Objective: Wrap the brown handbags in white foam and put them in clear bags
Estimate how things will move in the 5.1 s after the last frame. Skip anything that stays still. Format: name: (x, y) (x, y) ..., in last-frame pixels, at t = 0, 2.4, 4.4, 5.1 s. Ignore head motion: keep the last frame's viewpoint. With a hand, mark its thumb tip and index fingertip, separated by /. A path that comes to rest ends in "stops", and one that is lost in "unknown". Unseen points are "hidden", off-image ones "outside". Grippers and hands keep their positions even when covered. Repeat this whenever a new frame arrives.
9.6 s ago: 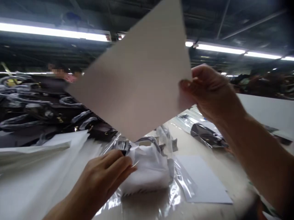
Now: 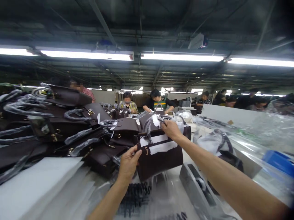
white foam sheet: (39, 186) hidden (148, 193) (149, 199)

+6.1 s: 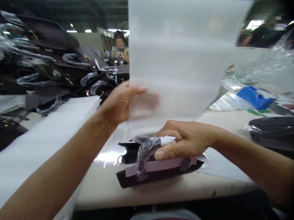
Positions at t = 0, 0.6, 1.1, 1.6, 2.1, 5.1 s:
brown handbag with wrapped handles: (158, 165) (169, 155) (169, 155) (169, 155) (156, 169) (144, 172)
white foam sheet: (177, 70) (167, 95) (155, 90) (141, 95) (151, 124) hidden
left hand: (145, 91)/(150, 90) (146, 121)/(148, 118) (153, 82)/(151, 82) unknown
right hand: (157, 158)/(168, 155) (208, 93)/(220, 75) (168, 90)/(160, 97) (151, 82)/(160, 55) (168, 163)/(160, 148) unknown

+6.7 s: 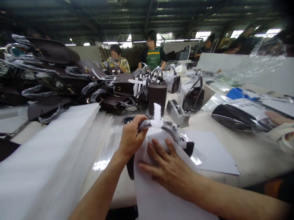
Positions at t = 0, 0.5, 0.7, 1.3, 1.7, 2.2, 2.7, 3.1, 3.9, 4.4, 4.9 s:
brown handbag with wrapped handles: (158, 156) (159, 161) (157, 159) (156, 153) (156, 151) (151, 138) (150, 138) (148, 123) (147, 121) (138, 146) (137, 145)
white foam sheet: (161, 183) (168, 195) (165, 182) (161, 156) (162, 159) (153, 139) (152, 142) (150, 125) (148, 113) (143, 131) (137, 125)
left hand: (147, 125)/(148, 120) (170, 188)/(167, 162) (166, 175)/(169, 161) (176, 181)/(176, 164) (176, 187)/(182, 177) (161, 166)/(168, 150) (161, 174)/(167, 153) (156, 144)/(160, 126) (148, 108)/(148, 110) (144, 120)/(144, 124) (124, 172)/(120, 157)
right hand: (152, 177)/(140, 165) (159, 183)/(148, 171) (200, 164)/(189, 155) (179, 151)/(179, 131) (178, 153)/(178, 136) (173, 136)/(176, 125) (178, 154)/(184, 141) (168, 131)/(170, 134) (159, 133)/(155, 133) (155, 158)/(151, 160) (152, 155)/(152, 157)

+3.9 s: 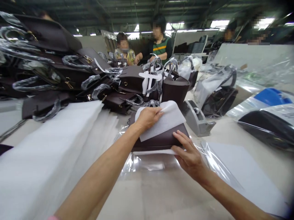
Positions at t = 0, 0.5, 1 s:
brown handbag with wrapped handles: (160, 131) (150, 172) (150, 172)
white foam sheet: (162, 120) (157, 148) (149, 142)
left hand: (163, 113)/(162, 116) (159, 133)/(158, 137) (130, 215)/(124, 192)
right hand: (177, 150)/(172, 150) (177, 198)/(171, 201) (174, 193)/(173, 196)

